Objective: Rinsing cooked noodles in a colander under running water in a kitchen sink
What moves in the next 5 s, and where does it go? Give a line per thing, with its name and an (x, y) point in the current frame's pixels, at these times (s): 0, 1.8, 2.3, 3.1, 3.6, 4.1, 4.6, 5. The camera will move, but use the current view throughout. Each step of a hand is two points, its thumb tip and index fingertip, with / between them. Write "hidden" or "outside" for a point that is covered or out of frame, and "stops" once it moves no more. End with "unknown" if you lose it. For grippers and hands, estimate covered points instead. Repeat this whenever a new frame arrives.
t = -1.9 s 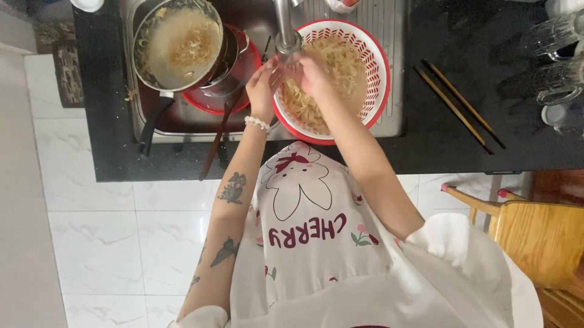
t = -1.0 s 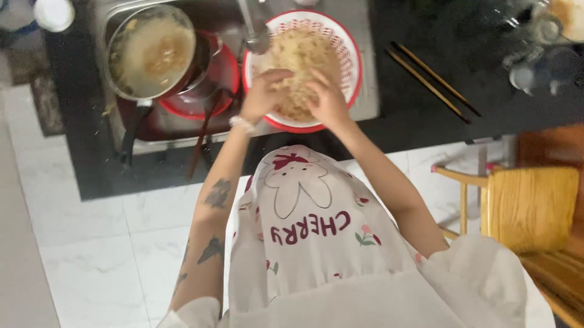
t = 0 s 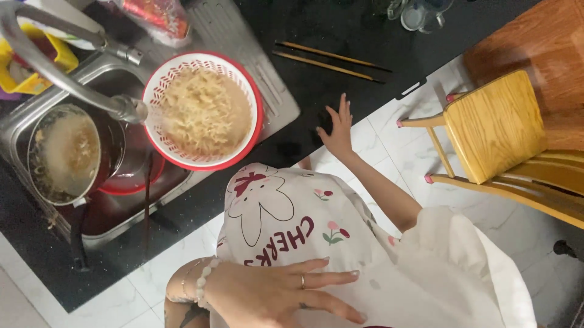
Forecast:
white bowl with sauce residue: hidden hidden hidden (321, 35) (116, 221) (34, 197) (43, 159) (46, 159)
left hand: outside (411, 64)/(435, 82) (395, 91)/(421, 97) (315, 304)/(357, 264) (121, 269)/(100, 242) (55, 226)/(48, 217) (56, 183)/(59, 183) (61, 183)/(65, 183)

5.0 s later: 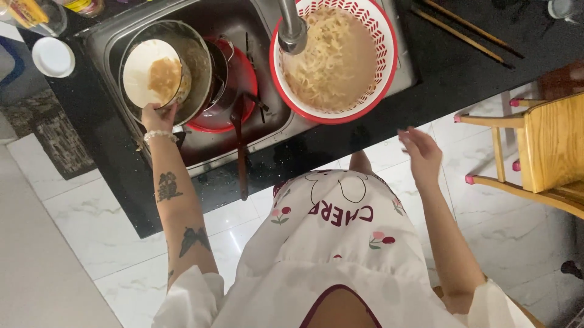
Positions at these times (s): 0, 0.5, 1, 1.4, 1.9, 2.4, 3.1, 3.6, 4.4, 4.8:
white plastic colander: (334, 57) (334, 57) (329, 55) (328, 60) (325, 55) (324, 64) (330, 60) stops
red plastic basin: (334, 60) (334, 60) (328, 55) (329, 59) (324, 57) (321, 64) (328, 60) stops
white bowl with sauce residue: (153, 74) (151, 70) (151, 61) stops
left hand: (157, 103)/(155, 105) (161, 96)/(159, 98) (285, 96)/(274, 91) (283, 98)/(277, 96) (280, 103)/(276, 96) (278, 105)/(272, 102) (283, 106)/(279, 103) (331, 99)/(308, 62) (327, 109)/(310, 69) (319, 88)/(302, 62)
right hand: (403, 140)/(408, 129) (372, 63)/(388, 38) (381, 70)/(391, 58) (377, 57)/(390, 53) (378, 47)/(392, 42) (359, 57)/(371, 36) (325, 93)/(312, 80) (348, 91)/(332, 53) (348, 108)/(335, 59) (345, 65)/(334, 46)

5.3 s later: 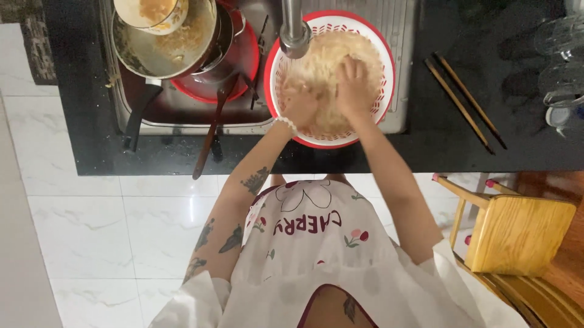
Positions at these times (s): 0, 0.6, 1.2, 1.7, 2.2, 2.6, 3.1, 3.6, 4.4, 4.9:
left hand: (312, 112)/(317, 96) (303, 100)/(301, 73) (310, 116)/(315, 94) (302, 106)/(301, 85) (293, 88)/(291, 78) (312, 111)/(319, 84) (306, 98)/(309, 69) (321, 126)/(321, 80) (306, 102)/(305, 95) (301, 78)/(298, 81)
right hand: (342, 95)/(335, 72) (346, 99)/(338, 90) (331, 102)/(327, 77) (338, 109)/(334, 86) (347, 88)/(344, 66) (339, 102)/(331, 71) (347, 101)/(338, 70) (339, 121)/(333, 81) (342, 113)/(344, 80) (348, 75)/(350, 59)

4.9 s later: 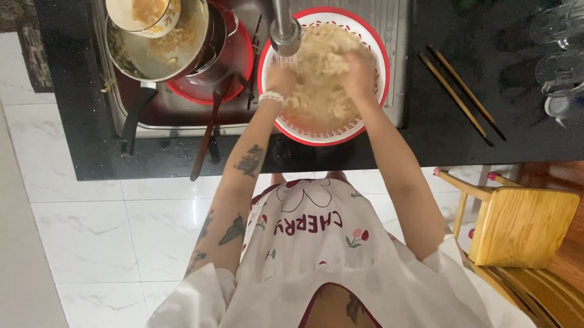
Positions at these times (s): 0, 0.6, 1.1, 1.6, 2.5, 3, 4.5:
left hand: (293, 76)/(290, 79) (307, 91)/(320, 62) (310, 95)/(304, 81) (317, 112)/(299, 88) (293, 103)/(292, 87) (277, 100)/(263, 72) (272, 93)/(248, 81)
right hand: (339, 71)/(339, 55) (337, 90)/(324, 64) (329, 87)/(335, 77) (326, 110)/(335, 82) (339, 110)/(339, 83) (317, 113)/(329, 76) (366, 94)/(381, 75)

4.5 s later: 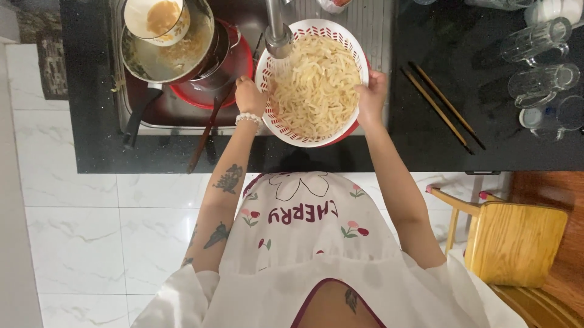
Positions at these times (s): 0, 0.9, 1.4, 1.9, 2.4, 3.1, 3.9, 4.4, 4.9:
white plastic colander: (312, 83) (370, 102) (379, 102) (379, 80) (379, 68) (364, 63) (363, 70) (360, 67) (359, 75)
cooked noodles: (313, 87) (365, 106) (372, 105) (378, 83) (375, 74) (360, 68) (358, 79) (355, 85) (355, 79)
left hand: (269, 95)/(248, 83) (314, 112)/(307, 104) (344, 115)/(338, 111) (313, 112)/(330, 98) (316, 84)/(320, 84) (305, 84)/(302, 89) (299, 79)/(298, 79) (303, 91)/(301, 89) (295, 91)/(297, 95)
right hand: (351, 89)/(364, 73) (413, 112)/(425, 92) (421, 109)/(416, 104) (456, 102)/(428, 83) (458, 83)/(432, 66) (443, 71)/(422, 57) (436, 87)/(417, 72) (433, 84)/(417, 72) (425, 96)/(411, 85)

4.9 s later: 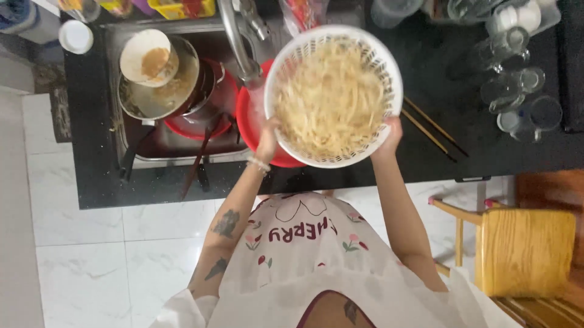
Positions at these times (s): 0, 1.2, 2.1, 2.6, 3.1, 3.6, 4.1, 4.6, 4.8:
white plastic colander: (333, 97) (333, 91) (333, 91) (356, 98) (395, 119) (406, 123) (418, 111) stops
cooked noodles: (329, 100) (329, 108) (328, 100) (347, 104) (385, 130) (396, 134) (410, 123) stops
left hand: (278, 116)/(281, 119) (281, 116)/(278, 109) (281, 116)/(284, 113) (296, 128)/(302, 120) (348, 146)/(347, 125) (365, 144)/(366, 131) (382, 131)/(373, 127) (254, 141)/(236, 131) (258, 137)/(236, 124)
right hand: (391, 111)/(377, 102) (388, 103)/(380, 95) (386, 100)/(386, 95) (412, 111)/(414, 110) (445, 123)/(448, 125) (460, 116)/(467, 111) (465, 130)/(476, 122) (345, 129)/(362, 120) (336, 125)/(344, 128)

